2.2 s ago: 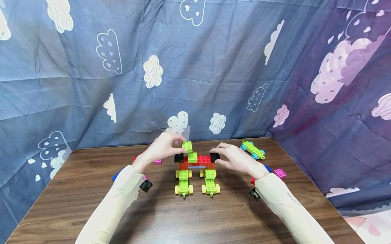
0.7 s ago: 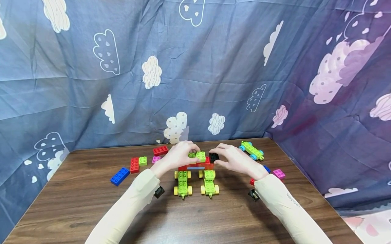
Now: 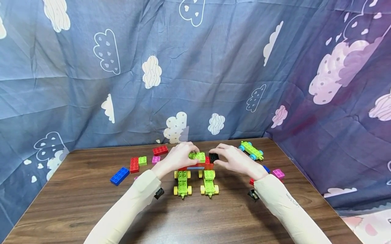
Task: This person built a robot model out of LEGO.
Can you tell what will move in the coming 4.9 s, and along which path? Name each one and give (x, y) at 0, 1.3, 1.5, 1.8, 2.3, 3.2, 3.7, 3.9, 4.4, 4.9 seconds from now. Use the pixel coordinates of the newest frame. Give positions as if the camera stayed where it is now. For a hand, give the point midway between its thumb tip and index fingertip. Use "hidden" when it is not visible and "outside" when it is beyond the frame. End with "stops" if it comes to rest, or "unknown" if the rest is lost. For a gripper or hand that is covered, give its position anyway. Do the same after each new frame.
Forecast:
left hand: (205, 157) (195, 158) stops
right hand: (218, 158) (207, 156) stops

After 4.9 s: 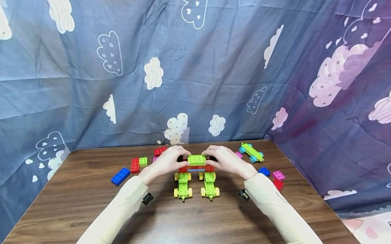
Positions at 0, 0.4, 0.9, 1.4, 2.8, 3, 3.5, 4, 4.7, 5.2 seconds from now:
long blue brick: (120, 176) (120, 176) (120, 176) (120, 176) (120, 174) (120, 174) (120, 173) (119, 165) (135, 151) (152, 146)
left hand: (197, 160) (193, 157) (167, 153) (140, 159) (127, 174) (122, 177) (120, 176) (120, 166) (135, 153) (152, 147)

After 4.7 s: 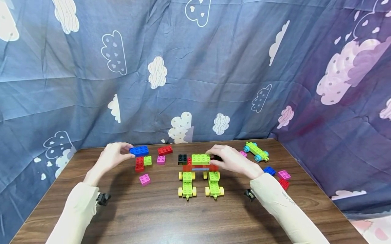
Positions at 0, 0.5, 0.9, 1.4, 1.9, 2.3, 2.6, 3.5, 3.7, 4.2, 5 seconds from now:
long blue brick: (139, 150) (156, 145) (169, 144) (182, 147) (192, 149) (198, 153) (199, 154) stops
left hand: (140, 152) (156, 146) (170, 144) (183, 146) (193, 149) (198, 153) (200, 154) stops

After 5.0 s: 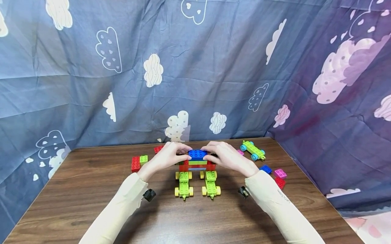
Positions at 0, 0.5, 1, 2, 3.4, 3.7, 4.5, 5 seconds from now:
right hand: (208, 155) (208, 156) (208, 156) (209, 155) (231, 149) (250, 153) (270, 170) (265, 169)

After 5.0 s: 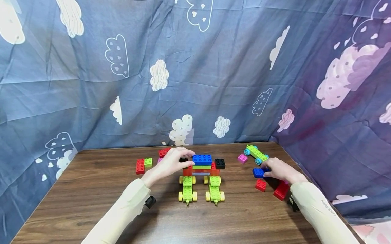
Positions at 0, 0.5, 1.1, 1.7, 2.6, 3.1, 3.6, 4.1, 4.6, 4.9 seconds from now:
long blue brick: (261, 173) (261, 172) (255, 168) (250, 158) (234, 154) (225, 153) (215, 154) (210, 155) (205, 155) (204, 156)
right hand: (269, 174) (269, 173) (264, 168) (261, 159) (244, 155) (235, 153) (225, 155) (220, 155) (216, 156) (214, 156)

